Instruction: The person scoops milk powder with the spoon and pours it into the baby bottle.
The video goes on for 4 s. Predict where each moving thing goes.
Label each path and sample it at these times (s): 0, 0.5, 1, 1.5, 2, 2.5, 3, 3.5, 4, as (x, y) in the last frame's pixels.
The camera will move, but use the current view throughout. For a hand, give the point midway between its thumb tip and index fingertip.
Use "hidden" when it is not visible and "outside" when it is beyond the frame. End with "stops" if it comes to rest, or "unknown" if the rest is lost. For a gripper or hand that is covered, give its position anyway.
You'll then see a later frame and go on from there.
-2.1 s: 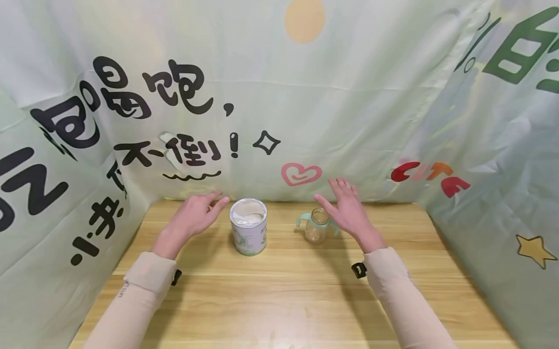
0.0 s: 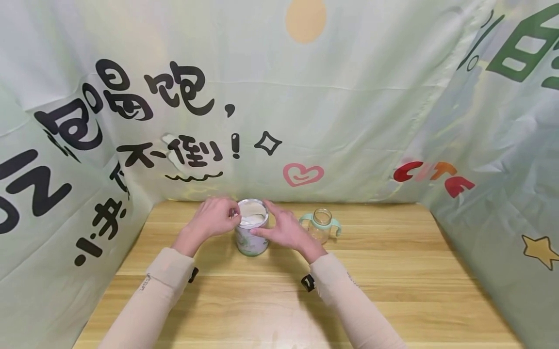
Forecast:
white plastic measuring spoon: (247, 217) (246, 214) (244, 211) (243, 212) (243, 211) (241, 209) (240, 202) (246, 199) (257, 196)
left hand: (241, 218) (242, 211) (242, 205) (238, 208) (231, 207) (227, 205) (225, 201) (231, 197) (241, 194)

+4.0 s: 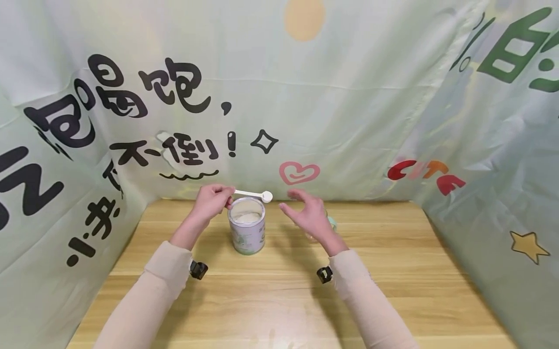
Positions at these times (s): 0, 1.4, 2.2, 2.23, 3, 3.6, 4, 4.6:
white plastic measuring spoon: (253, 195) (289, 196) (306, 201) (306, 202) (307, 205) (308, 207) stops
left hand: (238, 192) (278, 192) (297, 196) (297, 196) (300, 199) (300, 201) stops
right hand: (288, 200) (322, 207) (324, 217) stops

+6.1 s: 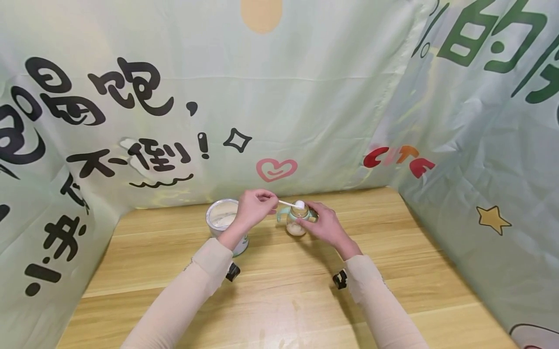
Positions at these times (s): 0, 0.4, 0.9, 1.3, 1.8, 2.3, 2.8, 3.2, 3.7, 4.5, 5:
white plastic measuring spoon: (291, 205) (288, 201) (283, 198) (273, 194) (259, 192) (238, 193) (225, 198) (216, 203) (211, 208) (219, 209) (224, 213)
left hand: (281, 200) (277, 195) (272, 190) (261, 186) (246, 184) (222, 188) (208, 193) (199, 197) (195, 202) (209, 206) (221, 210)
right hand: (305, 213) (305, 214) (305, 213) (302, 208) (291, 203) (278, 205) (264, 207) (250, 210) (242, 214) stops

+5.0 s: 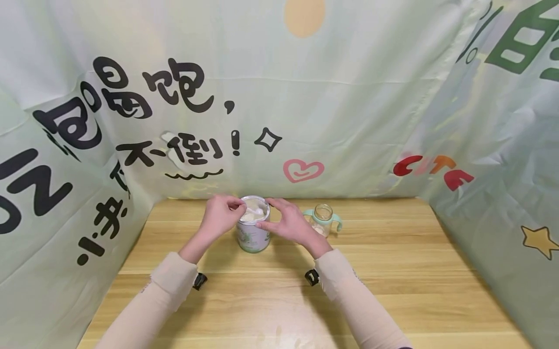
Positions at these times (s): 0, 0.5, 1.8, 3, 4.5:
left hand: (248, 206) (252, 211) (253, 210) (234, 201) (232, 200)

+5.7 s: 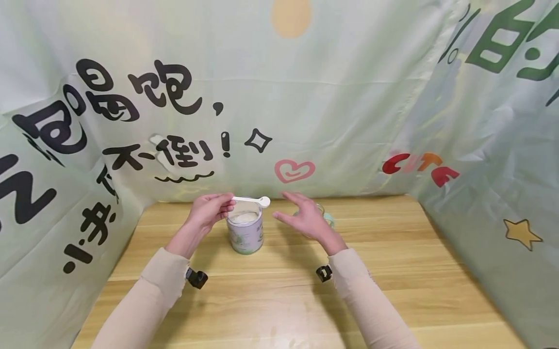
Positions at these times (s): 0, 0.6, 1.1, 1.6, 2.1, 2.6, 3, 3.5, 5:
white plastic measuring spoon: (252, 200) (259, 199) (267, 198) (276, 196) (282, 196) (291, 198) (296, 199) (301, 201) (304, 203)
left hand: (238, 196) (246, 194) (255, 192) (264, 189) (271, 190) (280, 191) (286, 192) (291, 193) (296, 198)
right hand: (283, 203) (292, 203) (299, 203) (307, 203) (312, 204) (318, 208) (319, 211) stops

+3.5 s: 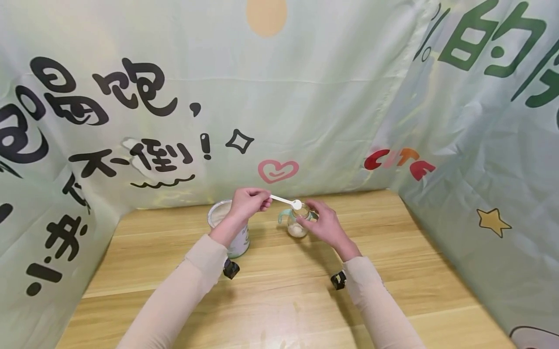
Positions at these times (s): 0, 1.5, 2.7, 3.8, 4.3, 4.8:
white plastic measuring spoon: (286, 201) (289, 203) (291, 204) (288, 202) (283, 198) (270, 195)
left hand: (275, 194) (281, 198) (281, 203) (279, 198) (271, 194) (256, 189)

